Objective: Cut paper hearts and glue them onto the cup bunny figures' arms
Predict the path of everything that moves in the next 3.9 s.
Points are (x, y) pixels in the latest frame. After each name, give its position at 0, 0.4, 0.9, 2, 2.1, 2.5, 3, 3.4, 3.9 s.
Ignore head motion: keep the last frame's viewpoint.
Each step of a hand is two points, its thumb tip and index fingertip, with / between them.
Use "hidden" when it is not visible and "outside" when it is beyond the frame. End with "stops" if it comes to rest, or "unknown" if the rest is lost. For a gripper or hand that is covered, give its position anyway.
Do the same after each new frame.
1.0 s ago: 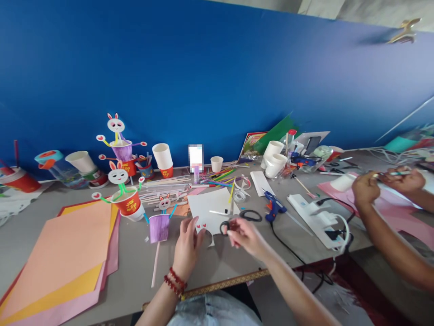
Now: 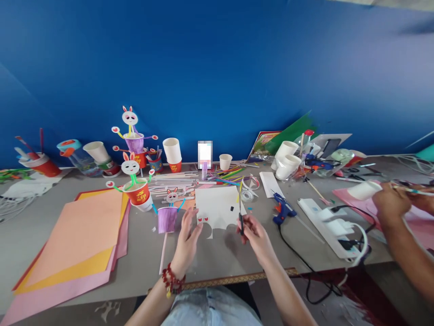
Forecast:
black-handled scissors: (241, 221) (235, 223) (240, 253) (227, 251) stops
left hand: (201, 223)/(198, 211) (199, 212)/(200, 207) (212, 220)/(210, 223) (213, 226)/(213, 222) stops
right hand: (237, 223)/(238, 225) (234, 229)/(234, 229) (237, 260)/(236, 263) (227, 253)/(223, 266) (227, 252)/(223, 266) (227, 252)/(224, 267) (226, 252)/(223, 267) stops

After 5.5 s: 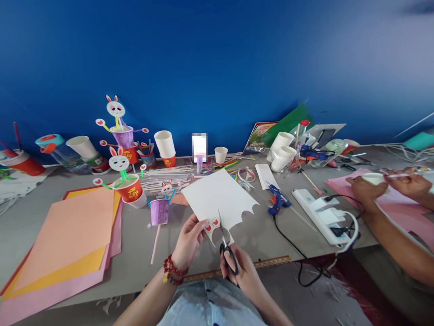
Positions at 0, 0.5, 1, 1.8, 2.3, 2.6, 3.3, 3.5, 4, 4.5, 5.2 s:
white paper sheet with red hearts: (219, 198) (219, 199) (219, 199) (223, 202) (227, 204) (232, 204) (234, 202) (220, 203) (228, 205) (238, 206) (249, 211)
left hand: (208, 219)/(208, 215) (208, 219)/(208, 214) (208, 219)/(208, 213) (206, 217)/(209, 210) (207, 217)/(211, 209) (208, 216)/(211, 214) (210, 214)/(210, 214) (210, 213)/(210, 214) (209, 218)/(212, 221) stops
right hand: (222, 249)/(227, 266) (225, 249)/(227, 264) (226, 250)/(227, 265) (227, 252)/(231, 265) (229, 253)/(238, 263) (231, 252)/(239, 262) (231, 252)/(228, 262) (228, 250)/(225, 263) (233, 250)/(229, 262) (233, 255)/(231, 262) (233, 256)/(232, 262)

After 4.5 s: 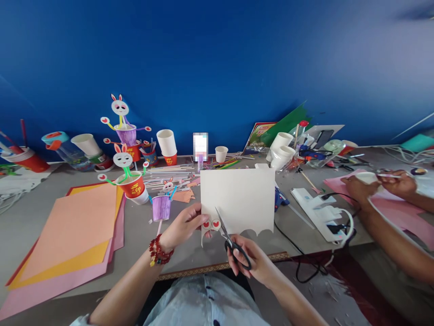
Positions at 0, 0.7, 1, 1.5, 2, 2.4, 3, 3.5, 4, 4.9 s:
white paper sheet with red hearts: (237, 201) (248, 206) (251, 208) (260, 217) (244, 206) (238, 205) (235, 205) stops
left hand: (211, 215)/(212, 218) (212, 213)/(213, 218) (212, 213)/(212, 218) (212, 212)/(209, 218) (211, 213)/(208, 220) (212, 212)/(209, 219) (209, 211)/(204, 219) (209, 211)/(205, 219) (210, 210)/(204, 218) (209, 209)/(206, 212)

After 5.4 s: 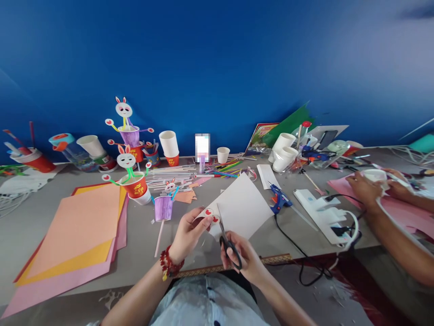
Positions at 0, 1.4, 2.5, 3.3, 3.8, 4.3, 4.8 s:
white paper sheet with red hearts: (240, 208) (239, 218) (237, 218) (231, 219) stops
right hand: (227, 248)/(225, 253) (230, 248)/(229, 251) (231, 246)/(229, 249) (226, 244)/(223, 247) (229, 243)/(222, 242) (228, 242)/(222, 243) (231, 244)/(221, 247)

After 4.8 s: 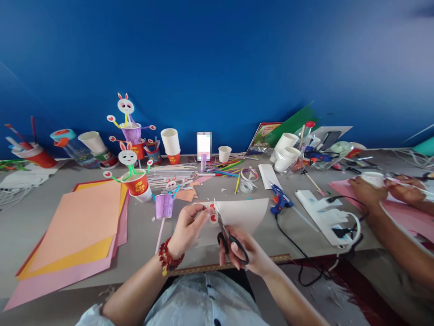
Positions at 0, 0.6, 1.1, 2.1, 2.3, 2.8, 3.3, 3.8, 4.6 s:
white paper sheet with red hearts: (234, 218) (235, 218) (236, 219) (240, 223) (241, 224) (245, 223) (242, 222) (239, 224) (234, 226)
left hand: (211, 208)/(211, 221) (212, 207)/(212, 222) (214, 206)/(212, 219) (213, 195)/(209, 215) (214, 194)/(207, 214) (213, 205)/(214, 208) (210, 213)/(211, 207) (216, 212)/(215, 219) (215, 211)/(214, 218)
right hand: (233, 243)/(222, 246) (231, 247)/(225, 248) (230, 248)/(227, 248) (233, 247)/(227, 250) (233, 248)/(227, 249) (238, 245)/(228, 248) (243, 242)/(227, 250) (235, 242)/(221, 247) (233, 240)/(228, 249)

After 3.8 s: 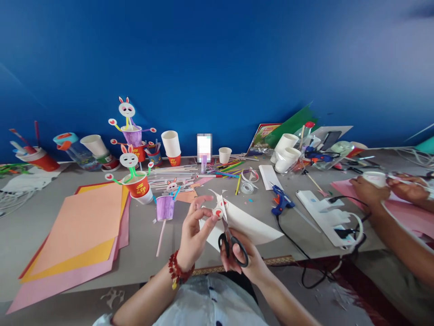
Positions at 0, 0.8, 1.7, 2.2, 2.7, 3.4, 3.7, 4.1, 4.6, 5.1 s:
black-handled scissors: (227, 231) (232, 234) (230, 227) (230, 226) (237, 231) (236, 228) stops
white paper sheet with red hearts: (239, 225) (234, 227) (226, 228) (225, 228) (225, 230) (216, 240) (215, 241) (215, 240) (213, 241) (209, 245)
right hand: (235, 244)/(222, 249) (233, 242)/(229, 251) (235, 236)/(230, 241) (235, 236)/(231, 241) (240, 238)/(241, 245) (240, 235)/(238, 243) (240, 236)/(238, 243) (240, 236)/(238, 244) (240, 235)/(240, 244) (241, 234)/(243, 243)

